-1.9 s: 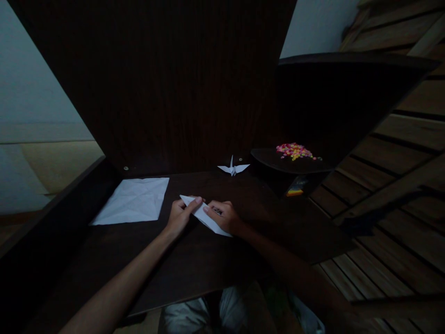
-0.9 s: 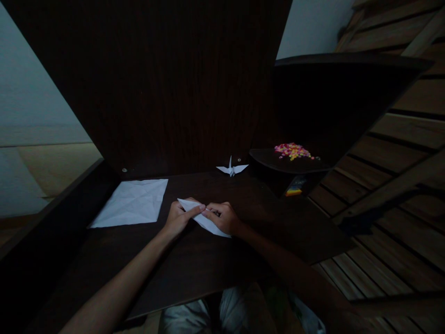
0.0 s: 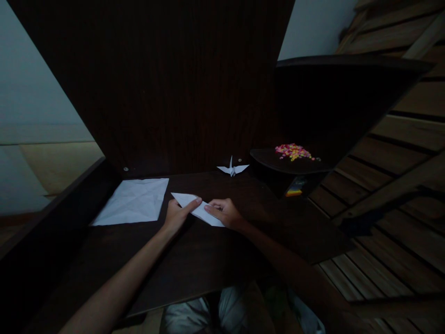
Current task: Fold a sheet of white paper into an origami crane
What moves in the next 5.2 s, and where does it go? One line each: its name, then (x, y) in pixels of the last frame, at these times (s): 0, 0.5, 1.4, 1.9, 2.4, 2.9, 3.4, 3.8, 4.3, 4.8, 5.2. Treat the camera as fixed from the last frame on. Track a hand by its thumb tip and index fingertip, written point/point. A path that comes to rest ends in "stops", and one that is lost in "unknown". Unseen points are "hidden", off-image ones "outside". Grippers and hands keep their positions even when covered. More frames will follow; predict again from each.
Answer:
partly folded white origami paper: (200, 211) (198, 210) (193, 212) (205, 194) (203, 200) (207, 206) stops
left hand: (200, 200)/(197, 201) (198, 198)/(194, 203) (192, 194)/(191, 200) (196, 193)/(195, 191) (201, 198)/(199, 198) (207, 206)/(203, 204) (205, 205)/(199, 200) (203, 205)/(200, 200) (205, 204)/(201, 200) (203, 208)/(205, 205) (204, 207)/(206, 204)
right hand: (205, 208)/(205, 213) (205, 209)/(204, 215) (203, 213)/(202, 214) (212, 199)/(214, 202) (208, 202)/(210, 206) (209, 202)/(213, 207) (207, 204)/(213, 207) (206, 205)/(212, 207) (207, 202)/(212, 200) (210, 200)/(213, 200) (216, 206)/(212, 201)

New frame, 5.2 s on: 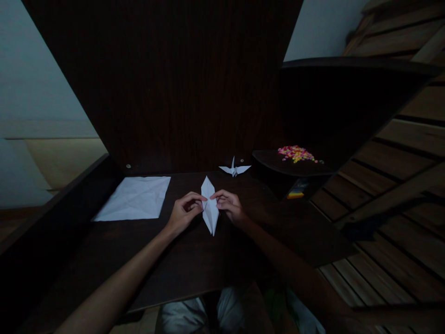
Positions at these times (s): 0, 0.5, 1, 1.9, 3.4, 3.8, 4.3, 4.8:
right hand: (217, 206)/(213, 200) (215, 208)/(212, 199) (215, 211)/(212, 196) (217, 209)/(211, 195) (212, 202)/(217, 195) (210, 206)/(214, 201) (210, 205)/(217, 203) (207, 208)/(214, 207)

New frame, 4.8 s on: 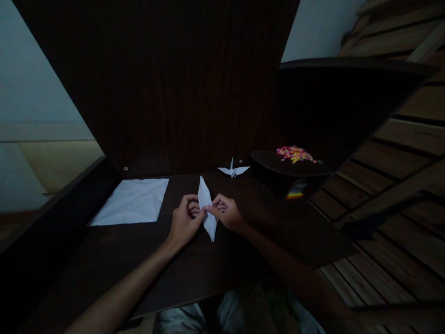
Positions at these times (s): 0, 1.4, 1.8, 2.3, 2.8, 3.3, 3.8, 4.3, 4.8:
left hand: (206, 209)/(199, 200) (213, 213)/(206, 201) (214, 215)/(207, 202) (213, 214)/(206, 202) (208, 214)/(204, 201) (209, 214)/(206, 202) (208, 214)/(204, 202) (210, 216)/(203, 198) (210, 210)/(206, 209)
right hand: (206, 211)/(213, 210) (209, 205)/(215, 209) (210, 205)/(215, 204) (210, 205)/(214, 203) (212, 201)/(215, 202) (211, 202)/(215, 204) (212, 202)/(216, 201) (209, 203)/(216, 198) (209, 203)/(219, 203)

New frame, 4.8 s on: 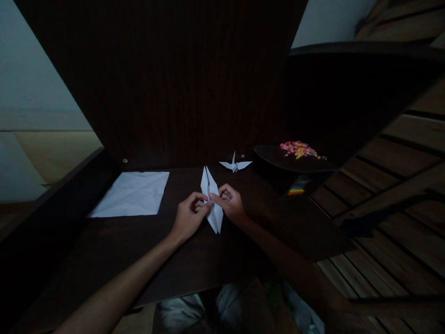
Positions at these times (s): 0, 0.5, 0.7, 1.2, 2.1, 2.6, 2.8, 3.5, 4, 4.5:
right hand: (211, 197)/(220, 197) (212, 197)/(217, 199) (211, 197)/(217, 200) (212, 197)/(215, 204) (210, 200)/(218, 191) (210, 200)/(215, 193) (210, 199)/(212, 191) (211, 198)/(214, 196) (210, 199)/(214, 193) (210, 200)/(210, 197)

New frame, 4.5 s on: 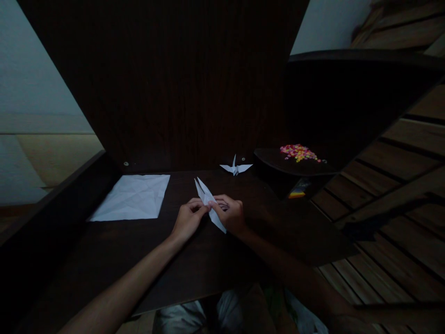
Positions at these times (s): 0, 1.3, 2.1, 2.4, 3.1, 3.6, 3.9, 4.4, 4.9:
partly folded white origami paper: (211, 205) (212, 213) (214, 213) (216, 219) (218, 220) (210, 221) (213, 223) (214, 226) (213, 229)
left hand: (210, 205)/(210, 212) (213, 206)/(208, 208) (215, 209)/(207, 213) (216, 209)/(214, 214) (215, 209)/(218, 210) (212, 211)/(212, 216) (213, 211)/(215, 211) (218, 214)/(218, 214) (218, 210)/(223, 214)
right hand: (211, 203)/(211, 200) (211, 203)/(214, 207) (213, 204)/(214, 210) (212, 201)/(213, 212) (213, 201)/(211, 212) (208, 208)/(218, 219) (212, 203)/(214, 217) (212, 203)/(213, 212) (216, 197)/(216, 207)

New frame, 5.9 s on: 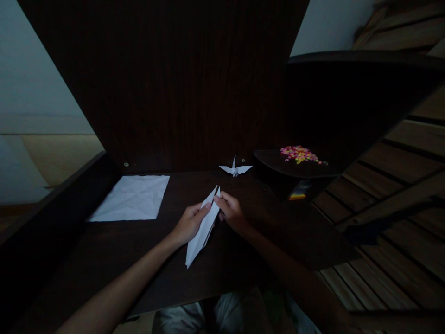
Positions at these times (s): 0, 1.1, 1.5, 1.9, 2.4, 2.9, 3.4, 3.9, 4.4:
partly folded white origami paper: (204, 227) (207, 230) (211, 238) (211, 238) (213, 243) (207, 237) (206, 238) (210, 235) (212, 238)
left hand: (212, 205)/(217, 216) (217, 214)/(217, 221) (222, 222)/(216, 228) (221, 223)/(217, 225) (223, 226)/(219, 227) (221, 218)/(219, 221) stops
right hand: (215, 198)/(217, 208) (214, 200)/(219, 212) (213, 201)/(221, 216) (213, 199)/(221, 215) (209, 204)/(217, 218) stops

